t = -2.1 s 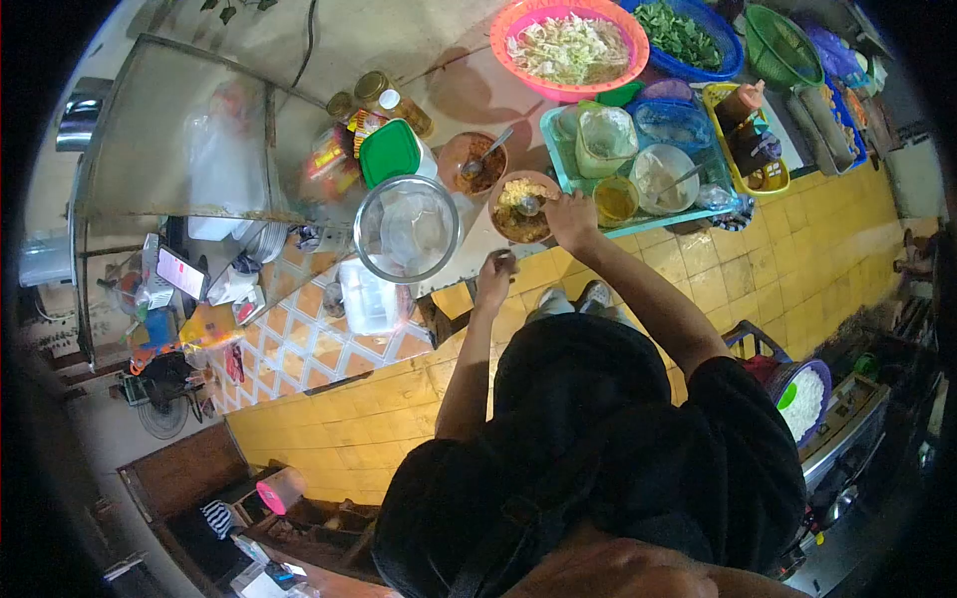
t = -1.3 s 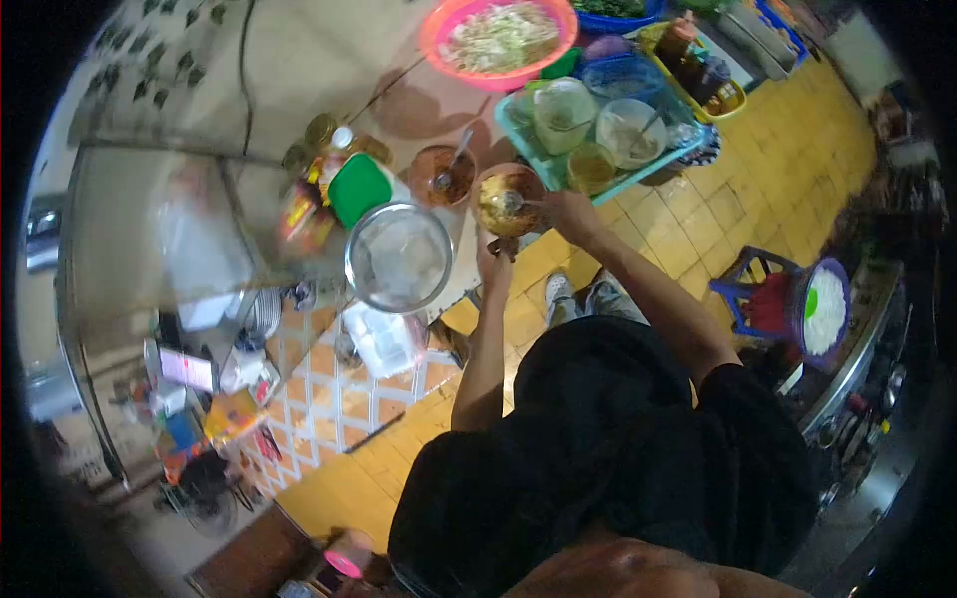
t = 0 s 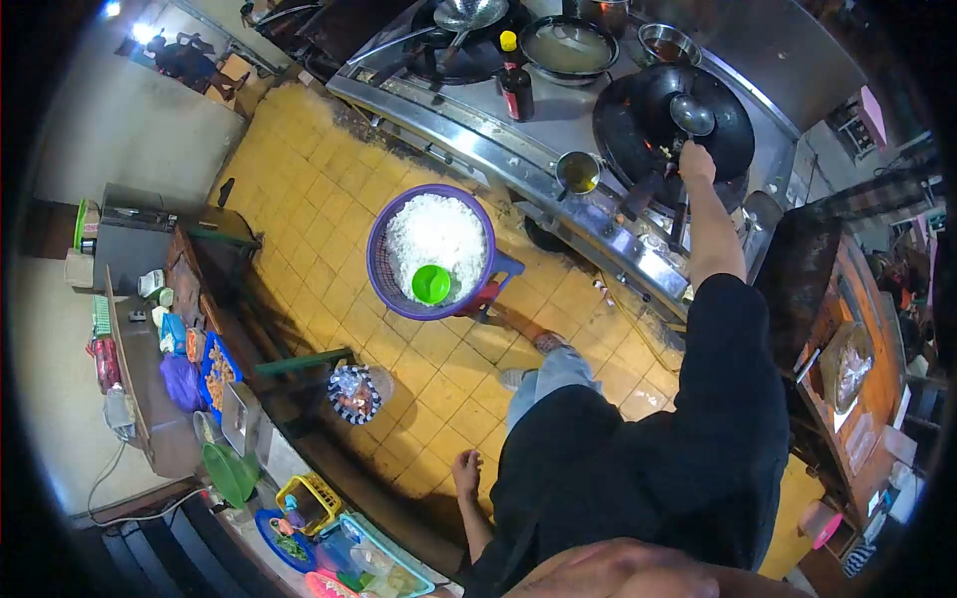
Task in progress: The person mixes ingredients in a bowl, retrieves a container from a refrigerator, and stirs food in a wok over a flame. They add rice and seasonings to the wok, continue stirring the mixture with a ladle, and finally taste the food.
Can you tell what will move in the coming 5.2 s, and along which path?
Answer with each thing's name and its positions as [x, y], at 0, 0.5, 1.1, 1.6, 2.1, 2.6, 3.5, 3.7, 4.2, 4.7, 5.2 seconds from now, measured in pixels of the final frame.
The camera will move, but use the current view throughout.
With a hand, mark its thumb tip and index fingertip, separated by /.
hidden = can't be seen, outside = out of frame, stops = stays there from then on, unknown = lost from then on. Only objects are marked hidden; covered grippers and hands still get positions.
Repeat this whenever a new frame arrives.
metal spoon: [676, 147] [421, 324] outside hidden hidden hidden hidden hidden hidden hidden hidden
gray refrigerator door: [172, 220] [172, 220] [172, 220] [172, 220] [172, 220] [172, 220] [139, 213] [150, 206] hidden hidden hidden
left hand: [473, 448]/[475, 448] [435, 424]/[441, 416] outside [398, 514]/[404, 501] [349, 413]/[356, 415] [279, 317]/[286, 321] [144, 199]/[138, 215] [160, 189]/[150, 200] [139, 223]/[139, 230] [138, 237]/[140, 243] [138, 240]/[140, 244]
right hand: [687, 145]/[688, 148] [445, 320]/[443, 318] [418, 531]/[414, 526] [255, 467]/[247, 462] [112, 371]/[98, 352] [100, 246]/[94, 236] [137, 154]/[137, 153] [141, 169]/[144, 170] unknown

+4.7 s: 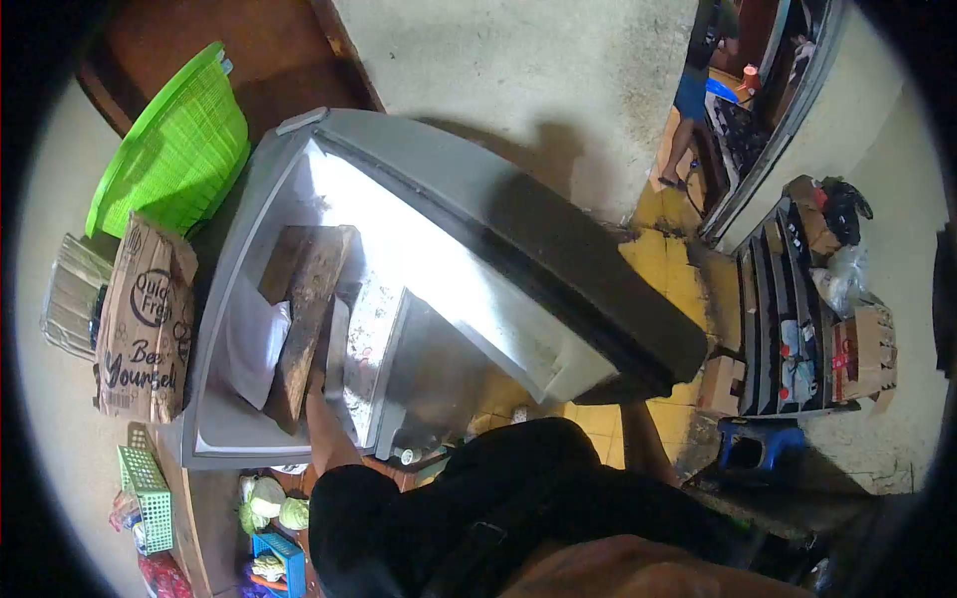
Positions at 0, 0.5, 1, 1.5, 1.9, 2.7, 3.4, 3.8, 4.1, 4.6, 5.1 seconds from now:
handful of raw meat pieces: hidden hidden hidden hidden hidden [466, 583] outside outside hidden hidden hidden
left hand: [306, 348]/[301, 351] [302, 350]/[300, 354] [293, 355]/[295, 359] [290, 355]/[295, 358] [286, 372]/[292, 368] outside outside outside unknown

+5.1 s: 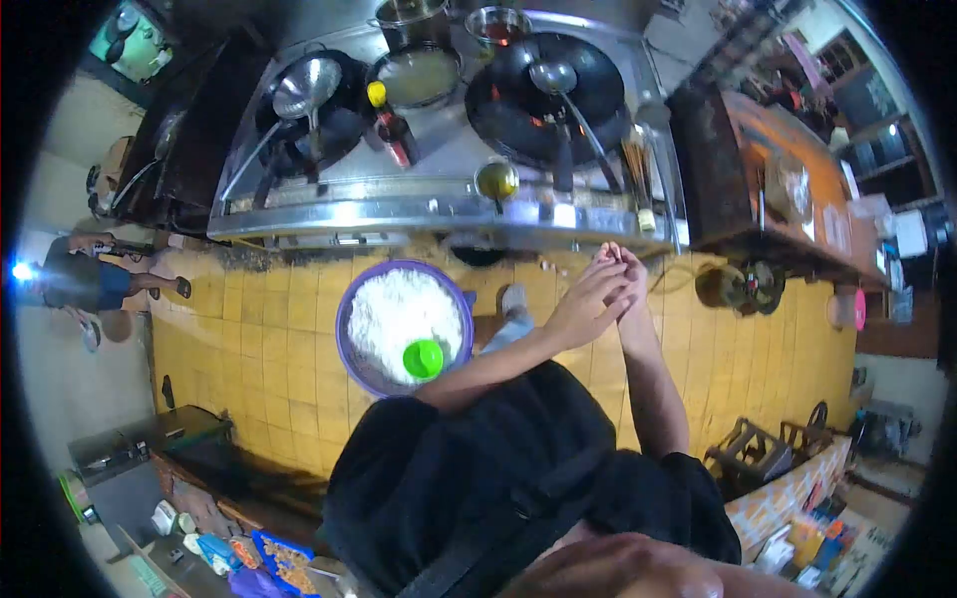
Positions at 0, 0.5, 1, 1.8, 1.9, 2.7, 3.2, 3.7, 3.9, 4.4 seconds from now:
handful of raw meat pieces: [618, 269] [550, 92] stops
long metal ladle: [577, 117] [577, 117] [572, 86] [605, 89] [621, 84] [620, 110] [623, 107] [599, 98] [591, 94] [603, 103]
metal mug: [496, 181] [496, 181] [496, 181] [495, 177] [496, 171] outside outside outside [530, 29] [497, 180]
left hand: [626, 300]/[627, 273] [500, 224]/[499, 219] [472, 215]/[466, 207] [487, 190]/[471, 174] [488, 179]/[478, 170] [530, 20]/outside outside outside [515, 38]/[504, 14] [488, 188]/[480, 169]
right hand: [630, 244]/[616, 239] [585, 84]/[597, 90] [628, 142]/[624, 135] [663, 137]/[654, 121] [661, 140]/[655, 122] [647, 184]/[650, 165] [644, 180]/[649, 157] [611, 150]/[616, 141] [626, 144]/[626, 132] [625, 148]/[626, 140]

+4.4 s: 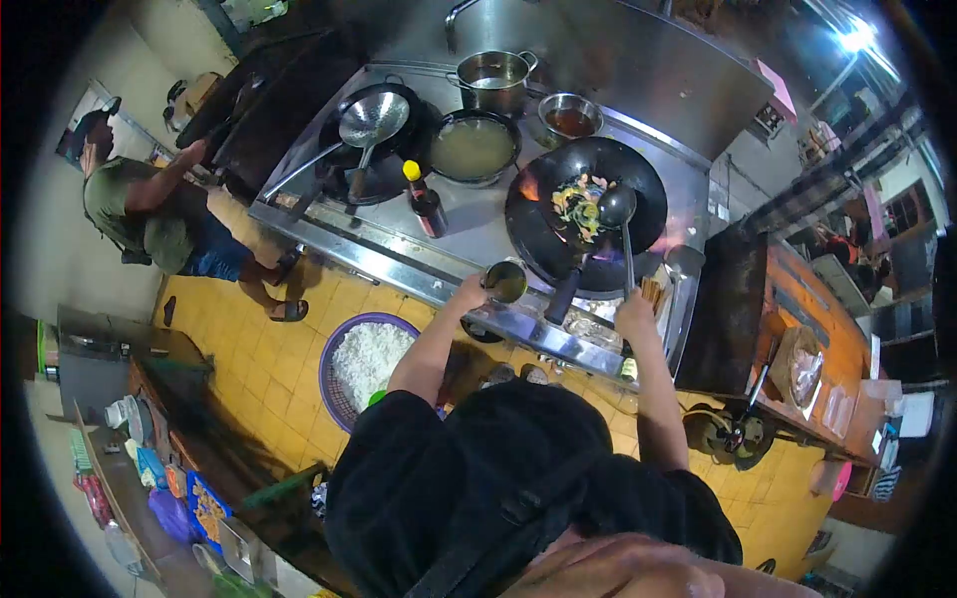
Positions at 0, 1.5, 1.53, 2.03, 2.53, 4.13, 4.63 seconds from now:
long metal ladle: [625, 245] hidden hidden hidden hidden outside [583, 324]
handful of shredded cabbage: hidden hidden hidden outside outside [696, 325] [578, 220]
left hand: [494, 288]/[494, 265] outside/[476, 597] outside outside/[550, 595] [517, 597]/[522, 591] outside outside
right hand: [630, 297]/[638, 287] [369, 562]/[351, 556] [374, 587]/[357, 584] outside outside [712, 347]/[704, 334] [580, 308]/[581, 306]

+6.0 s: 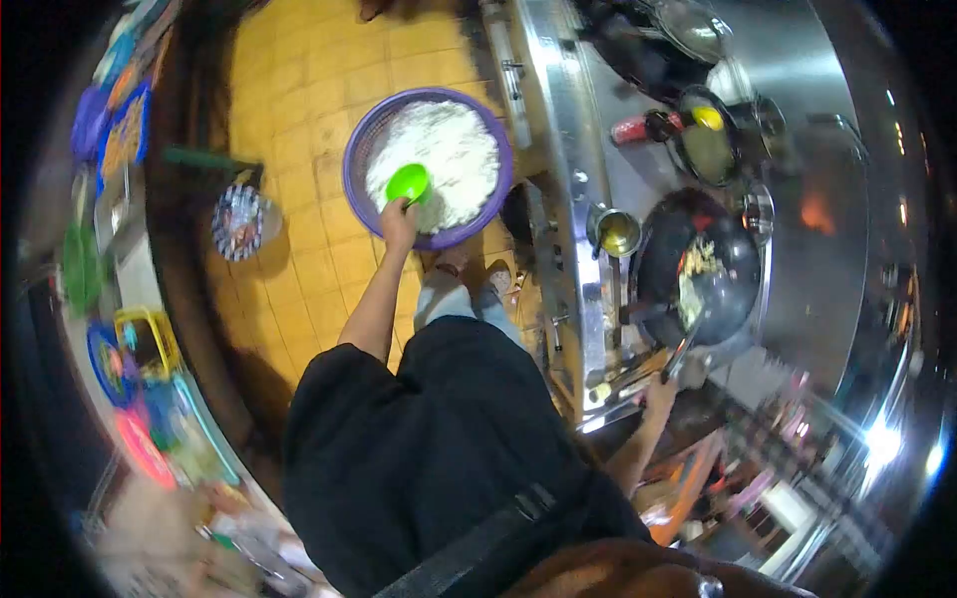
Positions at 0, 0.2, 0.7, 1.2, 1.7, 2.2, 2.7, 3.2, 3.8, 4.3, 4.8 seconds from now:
long metal ladle: [694, 329] [693, 309] [693, 309] [693, 309] [693, 309] [693, 309] [693, 309] [693, 309] [702, 332] [716, 340] [716, 325]
green plastic scoop: [407, 185] [435, 195] [434, 114] [426, 142] [408, 201] [448, 192] [496, 182] [709, 291] [545, 203] [460, 243] hidden
scoopful of white rice: hidden hidden hidden hidden hidden [460, 209] [459, 187] [713, 268] [704, 280] stops
left hand: [414, 203]/[408, 197] [437, 220]/[432, 213] [386, 223]/[355, 224] [378, 220]/[358, 221] [379, 219]/[359, 222] [373, 212]/[355, 227] [437, 155]/[453, 147] [797, 282]/[803, 273] [555, 230]/[556, 224] [540, 258]/[534, 252] [556, 279]/[544, 273]
right hand: [657, 369]/[668, 362] [631, 297]/[657, 281] [453, 119]/[443, 93] [447, 144]/[428, 124] [425, 200]/[408, 182] [452, 204]/[438, 178] [487, 193]/[493, 162] [724, 291]/[729, 287] [660, 336]/[685, 344] [661, 382]/[669, 386] [669, 366]/[670, 365]

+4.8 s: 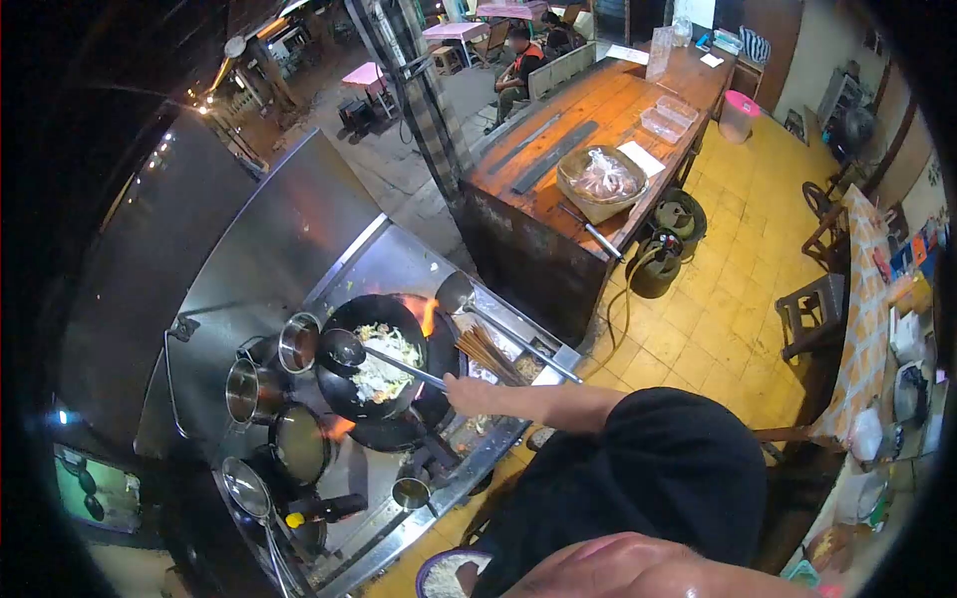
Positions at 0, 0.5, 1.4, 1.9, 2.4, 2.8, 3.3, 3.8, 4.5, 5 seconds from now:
long metal ladle: [389, 363] [392, 352] [435, 408] [410, 379] [377, 368] [320, 370] [328, 376] [329, 381] [335, 406] [316, 395]
black wok: [371, 359] [374, 356] [389, 382] [374, 409] [357, 380] stops
scoopful of white rice: [383, 366] [383, 366] [392, 367] [373, 362] [377, 366] [371, 371] [362, 373] stops
left hand: [471, 523]/[476, 522] [451, 443]/[471, 447] [446, 439]/[452, 444] [464, 451]/[466, 452] [450, 443]/[443, 446] [459, 493]/[457, 491] [456, 502]/[456, 500] [456, 509]/[455, 506] [457, 516]/[458, 514] [459, 522]/[459, 520]
right hand: [451, 394]/[452, 384] [456, 377]/[458, 369] [494, 408]/[493, 400] [501, 373]/[473, 357] [416, 360]/[416, 356] [274, 317]/[285, 331] [268, 330]/[279, 338] [268, 321]/[278, 332] [268, 325]/[278, 338] [272, 338]/[283, 348]

